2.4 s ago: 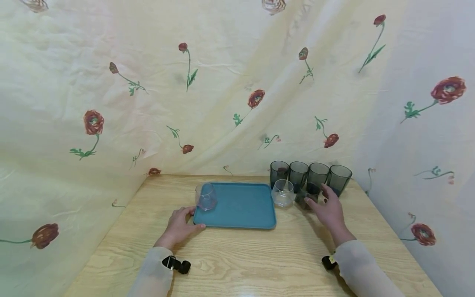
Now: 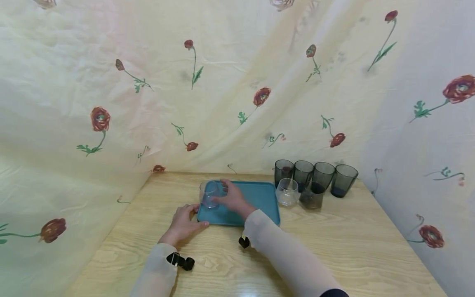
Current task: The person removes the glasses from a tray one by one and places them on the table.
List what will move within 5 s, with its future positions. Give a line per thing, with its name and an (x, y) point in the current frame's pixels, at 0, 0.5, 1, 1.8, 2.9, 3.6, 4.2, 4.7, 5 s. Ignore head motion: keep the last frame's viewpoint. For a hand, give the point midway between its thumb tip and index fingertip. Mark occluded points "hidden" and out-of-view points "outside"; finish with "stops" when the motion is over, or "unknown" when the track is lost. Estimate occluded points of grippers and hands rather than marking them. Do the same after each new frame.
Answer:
clear pinkish round glass: (210, 195) (210, 194) (211, 195) (230, 182) (303, 183) (340, 187) (340, 201) stops
right hand: (224, 189) (217, 192) (219, 191) (238, 181) (311, 183) (354, 186) (353, 195) (352, 199) (351, 198)

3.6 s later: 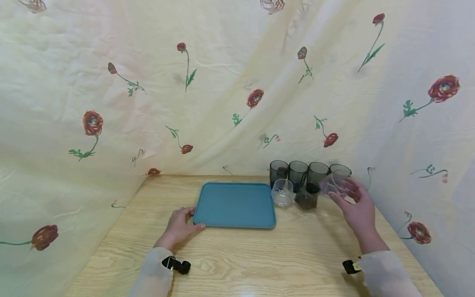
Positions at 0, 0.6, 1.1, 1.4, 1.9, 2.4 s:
clear pinkish round glass: (334, 186) (334, 200) (333, 202) (333, 201) (329, 199) (329, 199)
right hand: (347, 185) (347, 194) (346, 198) stops

